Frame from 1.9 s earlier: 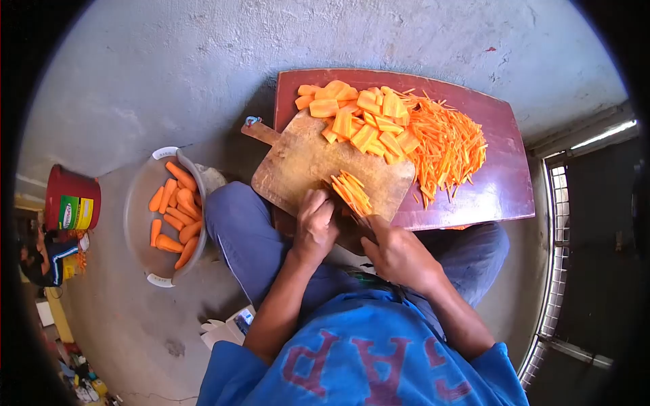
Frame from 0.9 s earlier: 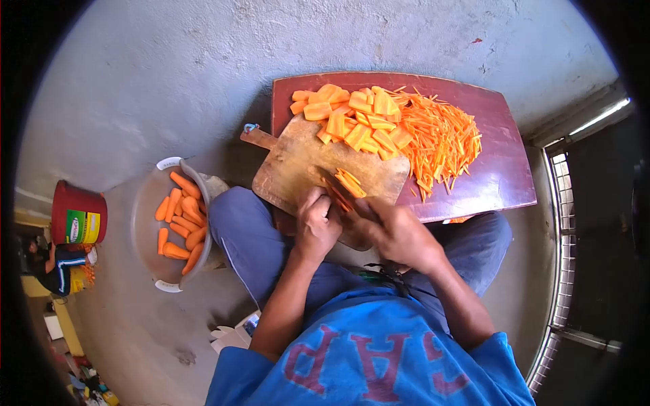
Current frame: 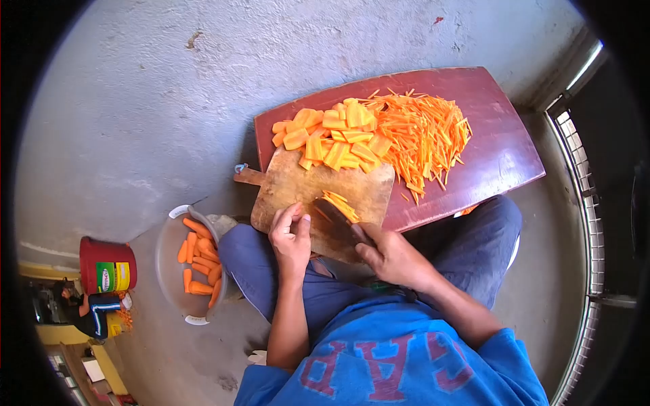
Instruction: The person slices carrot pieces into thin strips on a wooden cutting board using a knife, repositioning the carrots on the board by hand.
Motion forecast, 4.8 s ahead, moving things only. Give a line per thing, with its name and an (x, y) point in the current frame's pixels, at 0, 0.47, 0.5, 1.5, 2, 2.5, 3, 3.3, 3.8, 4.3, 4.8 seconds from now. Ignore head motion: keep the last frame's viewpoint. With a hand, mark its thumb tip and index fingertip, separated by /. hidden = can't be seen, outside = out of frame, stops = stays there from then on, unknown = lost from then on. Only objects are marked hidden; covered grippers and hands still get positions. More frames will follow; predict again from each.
large kitchen knife: (338, 218) (417, 165) (417, 164) (435, 158) (435, 159) (435, 157) (434, 159) (437, 165) (366, 199) (359, 196) (367, 197)
bunch of thin carrot strips: (341, 206) (407, 174) (409, 174) hidden hidden hidden hidden hidden hidden hidden hidden
stack of carrot slices: hidden hidden hidden hidden (356, 121) (359, 122) (363, 110) (314, 140) (327, 202) (330, 197) (334, 199)
left hand: (305, 217)/(299, 204) (331, 218)/(327, 206) (334, 215)/(330, 203) (358, 131)/(364, 113) (357, 125)/(358, 115) (363, 133)/(365, 121) (364, 116)/(367, 100) (328, 150)/(322, 130) (324, 215)/(316, 189) (328, 203)/(320, 189) (324, 203)/(325, 195)
right hand: (358, 247)/(356, 234) (440, 190)/(436, 181) (442, 189)/(438, 180) (451, 187)/(441, 175) (452, 186)/(442, 177) (451, 184)/(442, 175) (450, 185)/(441, 173) (451, 188)/(443, 177) (385, 223)/(376, 204) (381, 212)/(378, 211) (385, 221)/(380, 210)

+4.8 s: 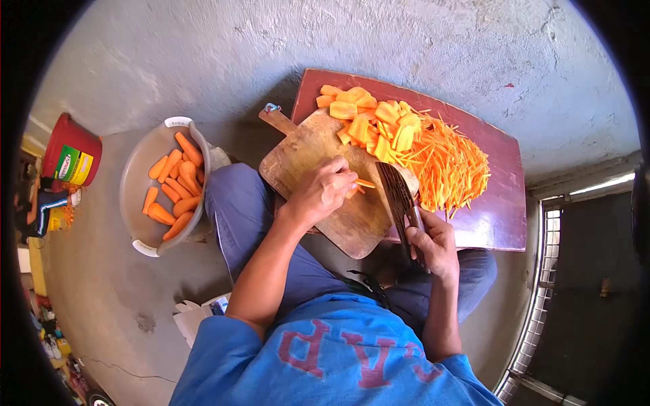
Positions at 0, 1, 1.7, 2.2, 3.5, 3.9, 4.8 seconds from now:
large kitchen knife: (398, 199) (388, 208) (371, 215) (402, 203) (396, 186) (391, 198) (399, 203)
stack of carrot slices: (361, 185) (354, 186) (345, 182) (348, 184) (358, 189) (357, 185) (351, 191)
left hand: (349, 183)/(354, 177) (342, 191)/(349, 184) (322, 188)/(332, 180) (332, 191)/(343, 177) (359, 201)/(364, 174) (355, 197)/(363, 158) (346, 205)/(358, 177)
right hand: (407, 228)/(402, 216) (399, 244)/(393, 232) (386, 247)/(383, 234) (409, 233)/(403, 221) (403, 211)/(400, 196) (400, 232)/(397, 211) (411, 228)/(405, 215)

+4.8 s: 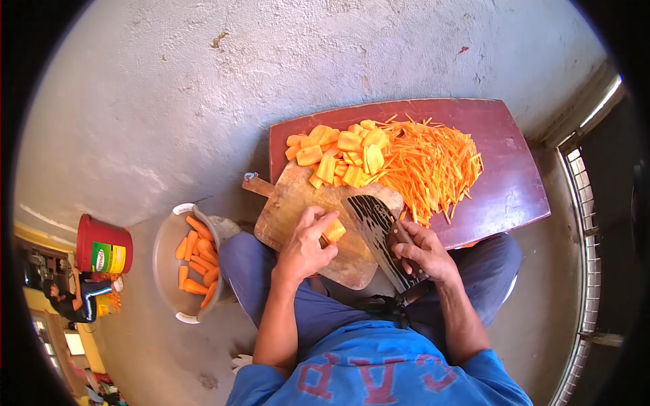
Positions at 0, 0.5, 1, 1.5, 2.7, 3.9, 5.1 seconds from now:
large kitchen knife: (378, 227) (378, 227) (361, 239) (377, 228) (349, 240) (336, 230) (328, 226)
left hand: (332, 244)/(335, 216) (331, 245)/(327, 221) (338, 247)/(331, 227) (336, 246)/(331, 228) (338, 247)/(333, 237) stops
right hand: (395, 248)/(390, 236) (402, 249)/(392, 223) (387, 274)/(381, 236) (402, 264)/(404, 232) (370, 274)/(372, 242) (357, 264)/(355, 236) (351, 259)/(350, 231)

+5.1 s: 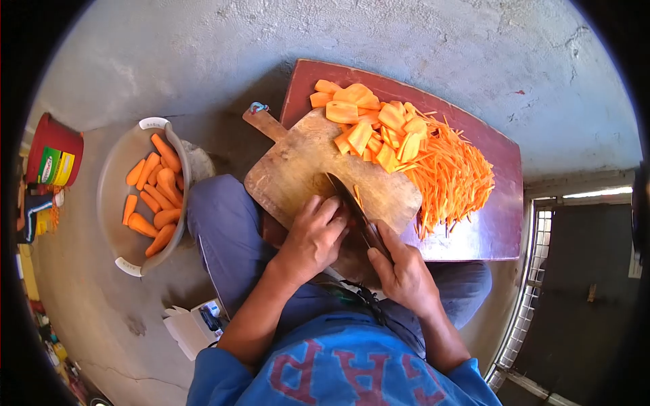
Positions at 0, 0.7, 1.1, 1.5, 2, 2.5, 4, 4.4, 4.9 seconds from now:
large kitchen knife: (353, 208) (359, 226) (356, 223) (356, 226) (352, 226) (346, 218) stops
left hand: (343, 230)/(349, 215) (338, 230)/(345, 220) (338, 229)/(345, 220) (340, 230)/(345, 222) (332, 233)/(339, 226) (324, 235)/(339, 227) stops
right hand: (372, 255)/(377, 221) (377, 273)/(379, 242) (373, 268)/(374, 230) (372, 270)/(375, 239) (370, 271)/(370, 236) (364, 262)/(366, 228) (364, 263)/(367, 229) (362, 260)/(364, 226) (367, 264)/(368, 234)

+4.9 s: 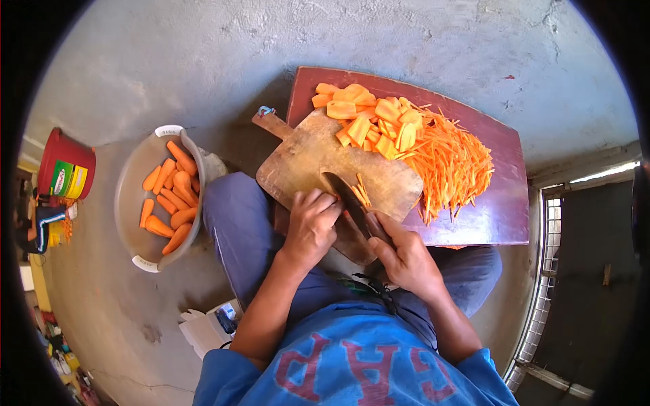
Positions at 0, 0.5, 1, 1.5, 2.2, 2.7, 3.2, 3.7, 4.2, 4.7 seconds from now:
large kitchen knife: (351, 203) (352, 206) (355, 210) (356, 203) (448, 196) (450, 186) (438, 185) stops
stack of carrot slices: (360, 195) (358, 194) (360, 195) (352, 197) (434, 204) hidden hidden hidden hidden hidden
left hand: (330, 217)/(340, 209) (331, 218)/(341, 207) (331, 217)/(341, 208) (330, 215)/(340, 208) (341, 199)/(341, 190) (388, 156)/(390, 146) (382, 158)/(382, 145) (389, 164)/(389, 154) (401, 139)/(408, 126) (344, 130)/(355, 116)
right hand: (371, 242)/(371, 214) (372, 243)/(370, 214) (376, 245)/(373, 217) (376, 242)/(378, 210) (453, 217)/(448, 207) (454, 218)/(451, 198) (442, 220)/(440, 200) stops

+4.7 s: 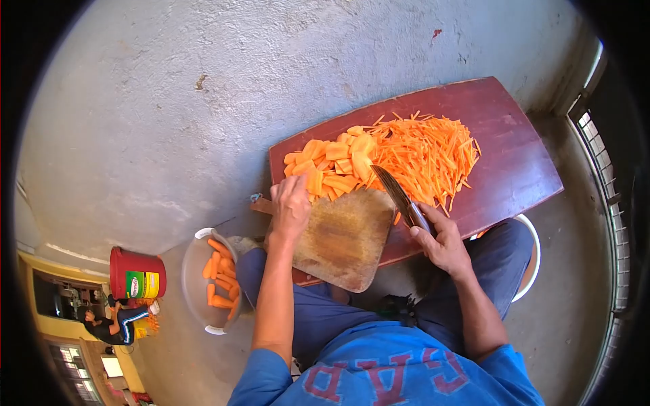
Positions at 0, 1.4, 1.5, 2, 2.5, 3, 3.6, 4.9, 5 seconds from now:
large kitchen knife: (397, 195) (366, 233) (365, 234) (359, 242) (337, 243) (336, 248) (338, 254) (392, 233) (412, 208)
stack of carrot slices: (298, 180) (327, 236) (328, 237) (324, 236) (324, 238) stops
left hand: (303, 190)/(304, 175) (324, 243)/(325, 240) (325, 247)/(324, 246) (334, 256)/(327, 247) (336, 257)/(325, 243) (330, 258)/(322, 247) (331, 258)/(328, 241) (331, 258)/(326, 246) (331, 259)/(325, 247)
right hand: (412, 231)/(412, 207) (388, 262)/(384, 240) (387, 264)/(381, 239) (376, 272)/(372, 244) (352, 267)/(349, 240) (353, 273)/(352, 248) (357, 288)/(352, 254) (415, 246)/(410, 234) (431, 224)/(427, 212)

